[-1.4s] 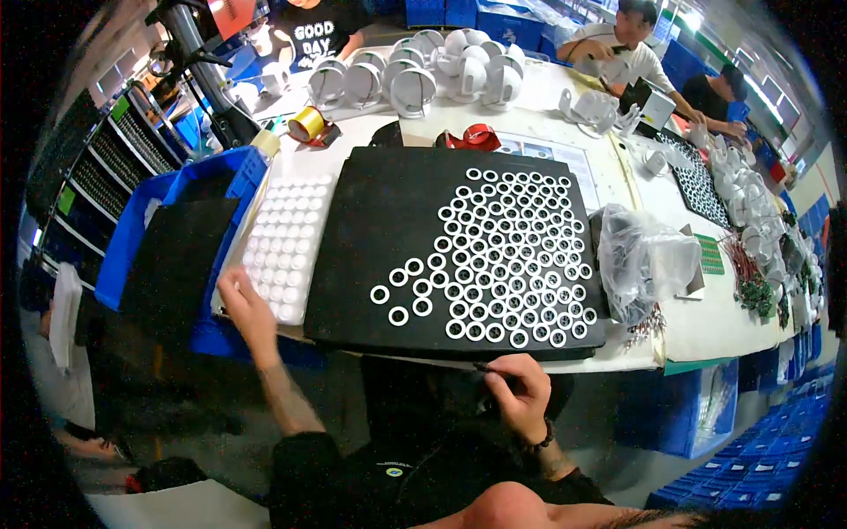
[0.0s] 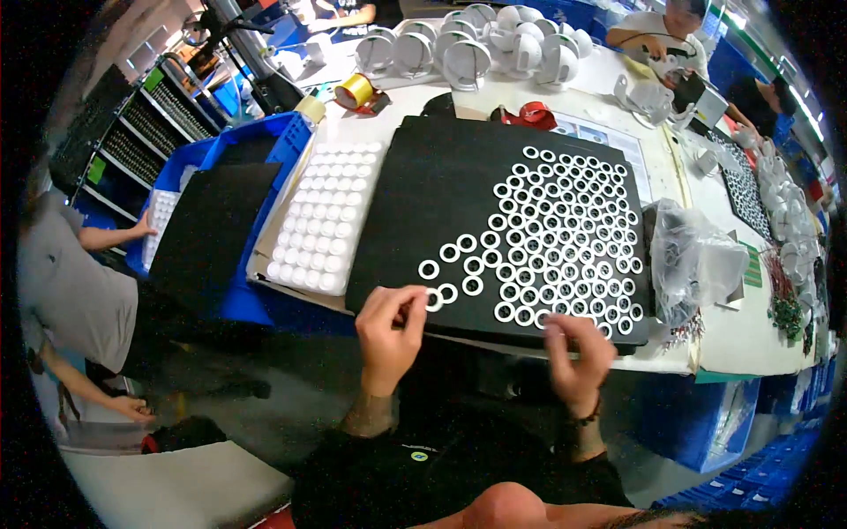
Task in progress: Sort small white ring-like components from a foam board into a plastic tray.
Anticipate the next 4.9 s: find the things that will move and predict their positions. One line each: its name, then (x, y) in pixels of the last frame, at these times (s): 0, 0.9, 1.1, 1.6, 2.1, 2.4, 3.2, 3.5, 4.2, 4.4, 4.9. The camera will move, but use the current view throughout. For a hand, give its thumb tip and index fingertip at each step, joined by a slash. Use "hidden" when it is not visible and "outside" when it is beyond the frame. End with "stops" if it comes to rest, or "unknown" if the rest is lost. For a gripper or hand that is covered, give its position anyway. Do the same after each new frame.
white plastic ring: (433, 300) hidden hidden (435, 263) stops
white plastic ring: hidden hidden hidden hidden hidden hidden hidden hidden hidden (491, 345) (498, 329)
white plastic ring: (429, 270) (436, 249) stops
white plastic ring: (472, 286) (475, 269) stops
black plastic insert: hidden hidden hidden hidden (692, 297) (606, 323) (568, 322) (557, 332) (533, 342) (507, 336) (500, 330)
left hand: (432, 291)/(433, 288) (506, 330)/(474, 263) (498, 326)/(465, 255) (275, 261)/(273, 259) (297, 256)/(295, 255) (307, 247)/(303, 249) (305, 254)/(302, 247) (308, 249)/(302, 243) (317, 277)/(320, 275) (479, 331)/(486, 320) (497, 321)/(495, 313)
right hand: (562, 323)/(564, 314) (690, 277)/(694, 255) (698, 277)/(701, 260) (695, 275)/(695, 265) (697, 317)/(702, 301) (619, 328)/(621, 311) (577, 328)/(582, 314) (568, 332)/(570, 322) (540, 353)/(545, 340) (526, 342)/(530, 330) (514, 336)/(518, 319)

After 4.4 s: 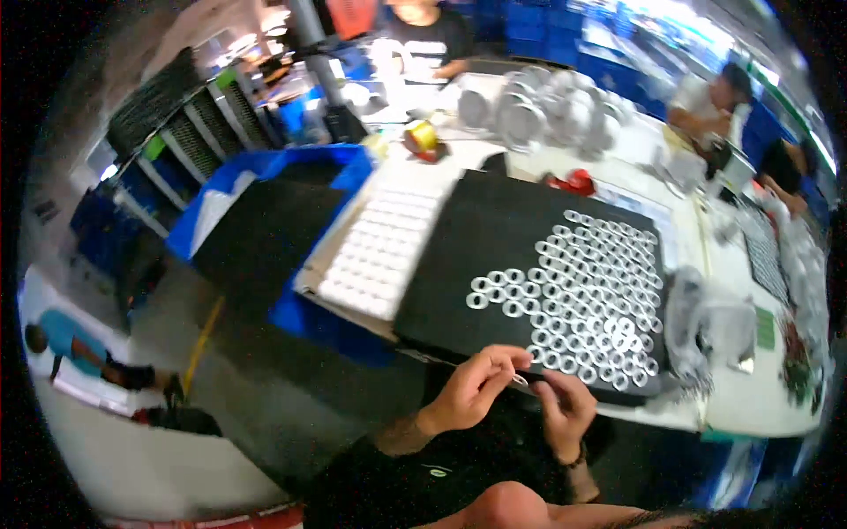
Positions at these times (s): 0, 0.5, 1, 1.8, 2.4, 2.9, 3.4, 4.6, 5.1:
white plastic ring: (519, 380) (527, 367) (492, 324) (501, 324) stops
white plastic ring: hidden hidden hidden hidden hidden hidden hidden (521, 371) (483, 324)
black plastic insert: hidden hidden hidden hidden hidden hidden (565, 390) (522, 371) hidden
left hand: (511, 364)/(519, 356) (527, 359)/(526, 352) (500, 318)/(500, 314) (381, 221)/(377, 221) (389, 224)/(388, 223) (389, 223)/(385, 223) (367, 235)/(365, 236) (517, 365)/(521, 357) (468, 311)/(468, 302)
right hand: (549, 383)/(554, 372) (540, 375)/(546, 359) (678, 345)/(689, 337) (694, 342)/(695, 334) (700, 334)/(705, 321) (692, 396)/(695, 392) (562, 396)/(572, 384) (536, 379)/(538, 361) (726, 344)/(735, 335)

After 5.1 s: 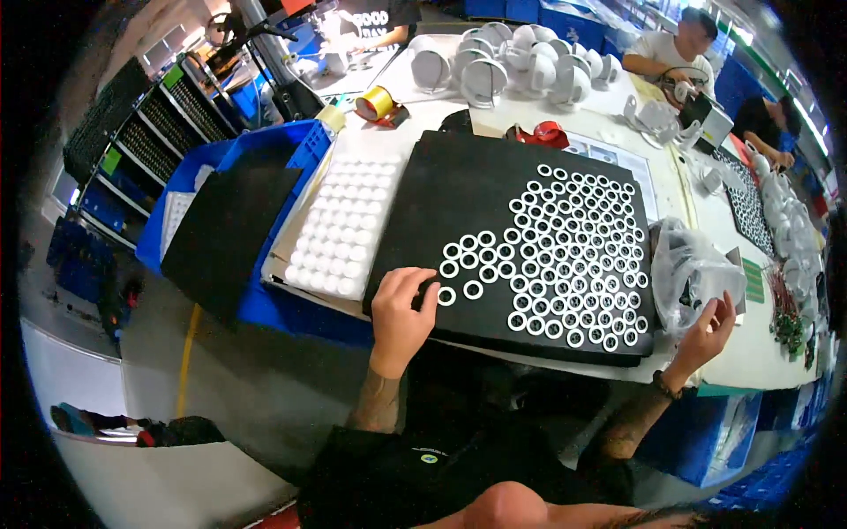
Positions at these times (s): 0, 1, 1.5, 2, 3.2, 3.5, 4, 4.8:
white plastic ring: hidden hidden hidden hidden (510, 337) (517, 338) (466, 310) (407, 276)
black plastic insert: hidden hidden hidden (551, 355) (520, 335) (519, 338) hidden hidden
left hand: (430, 283)/(428, 273) (353, 193)/(351, 195) (358, 192)/(350, 192) (355, 193)/(350, 194) (512, 328)/(512, 319) (518, 328)/(518, 321) (458, 300)/(459, 291) (405, 283)/(406, 270)
right hand: (711, 293)/(719, 283) (688, 301)/(690, 296) (626, 345)/(633, 342) (558, 355)/(564, 351) (528, 343)/(533, 331) (529, 347)/(534, 329) (545, 328)/(549, 309) (686, 290)/(688, 274)

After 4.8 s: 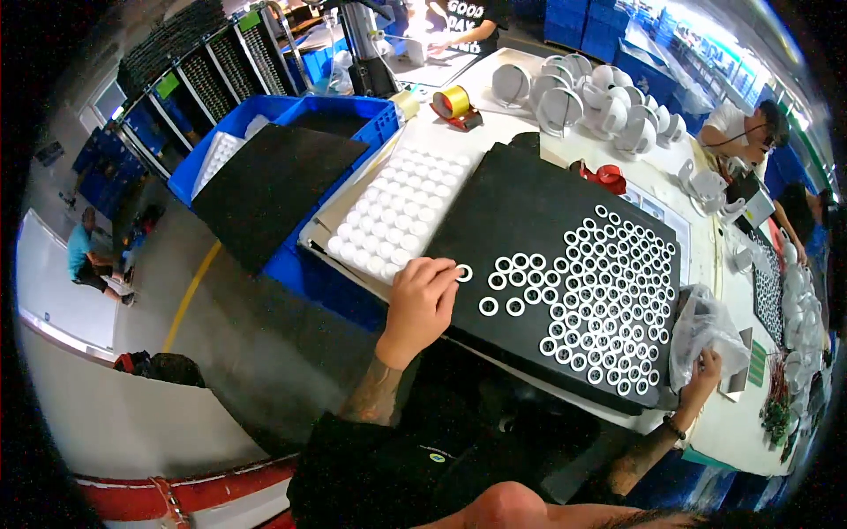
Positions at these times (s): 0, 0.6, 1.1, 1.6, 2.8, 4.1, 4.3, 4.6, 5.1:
white plastic ring: (515, 307) (515, 307) (515, 307) (515, 307) (515, 307) (515, 307) (527, 333) hidden hidden
white plastic ring: (463, 272) (487, 259) stops
white plastic ring: hidden hidden hidden hidden (536, 352) (517, 306) (517, 306) hidden hidden
black plastic insert: hidden hidden hidden (660, 386) (547, 344) hidden hidden hidden hidden
left hand: (462, 279)/(466, 266) (413, 175)/(412, 177) (410, 170)/(403, 170) (415, 170)/(407, 168) (540, 341)/(540, 341) (523, 319)/(529, 310) (536, 374)/(538, 331) (544, 365)/(540, 303) (550, 329)/(570, 281)
right hand: (703, 359)/(709, 345) (694, 377)/(700, 358) (698, 368)/(705, 358) (660, 390)/(674, 390) (557, 361)/(565, 352) (716, 358)/(724, 352) (715, 357)/(721, 347) (695, 356)/(700, 341) (691, 362)/(700, 347)

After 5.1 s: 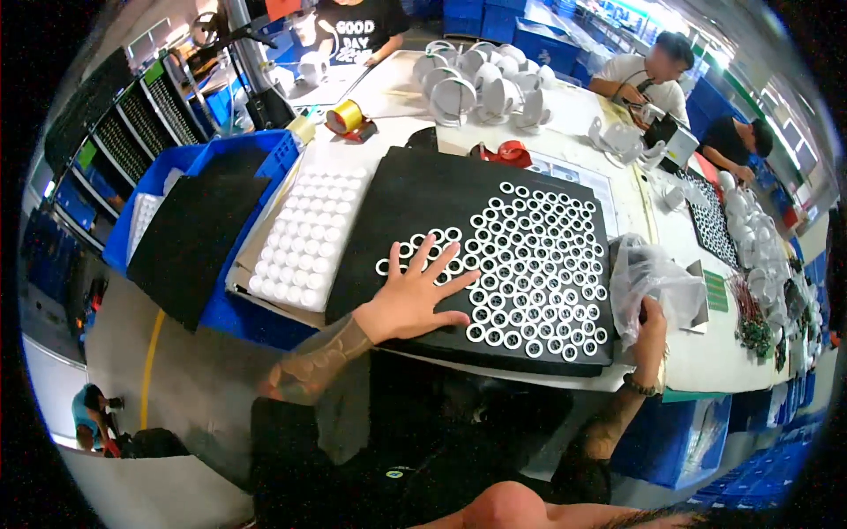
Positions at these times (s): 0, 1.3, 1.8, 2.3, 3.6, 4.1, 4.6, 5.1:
white plastic ring: hidden hidden hidden hidden (468, 337) (468, 326) (430, 267) (430, 267)
left hand: (474, 318)/(482, 267) (350, 204)/(342, 209) (295, 211)/(291, 213) (297, 211)/(290, 212) (463, 331)/(461, 328) (461, 317)/(464, 306) (421, 251)/(420, 249) (342, 195)/(345, 190)
right hand: (639, 311)/(644, 294) (645, 306)/(647, 303) (636, 305)/(638, 295) (635, 309)/(637, 292) (482, 339)/(487, 318) (487, 330)/(486, 313) (680, 292)/(686, 287) (648, 303)/(651, 291)

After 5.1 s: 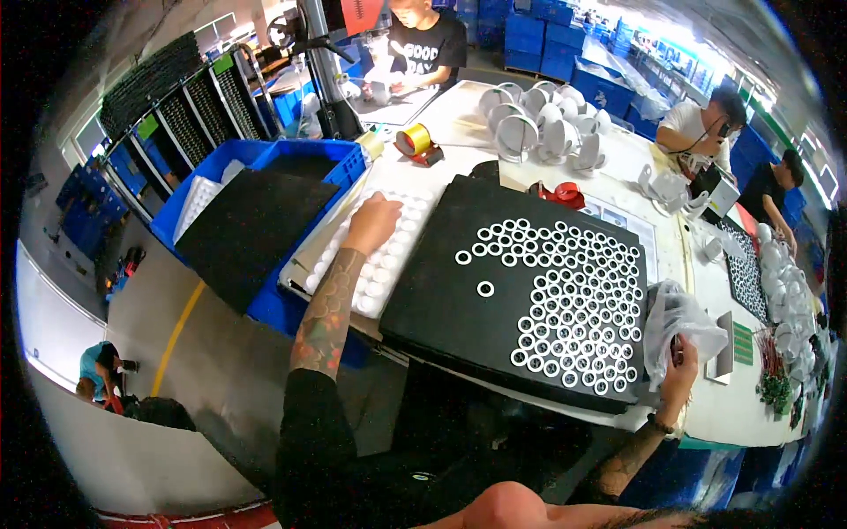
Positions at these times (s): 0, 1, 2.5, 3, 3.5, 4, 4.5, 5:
white plastic ring: hidden hidden (517, 353) (508, 351) (475, 317) stops
black plastic insert: hidden (604, 371) (529, 350) (517, 348) hidden hidden hidden hidden
left hand: (404, 210)/(406, 205) (403, 210)/(402, 206) (523, 342)/(524, 335) (517, 337)/(519, 332) (486, 306)/(487, 300) (387, 233)/(382, 236) (366, 208)/(362, 208) (365, 205)/(360, 206)
right hand: (678, 347)/(682, 335) (609, 376)/(616, 367) (538, 361)/(545, 344) (533, 354)/(532, 347) (629, 351)/(630, 346) (677, 343)/(680, 332) (668, 359)/(671, 348) (667, 355)/(672, 344)

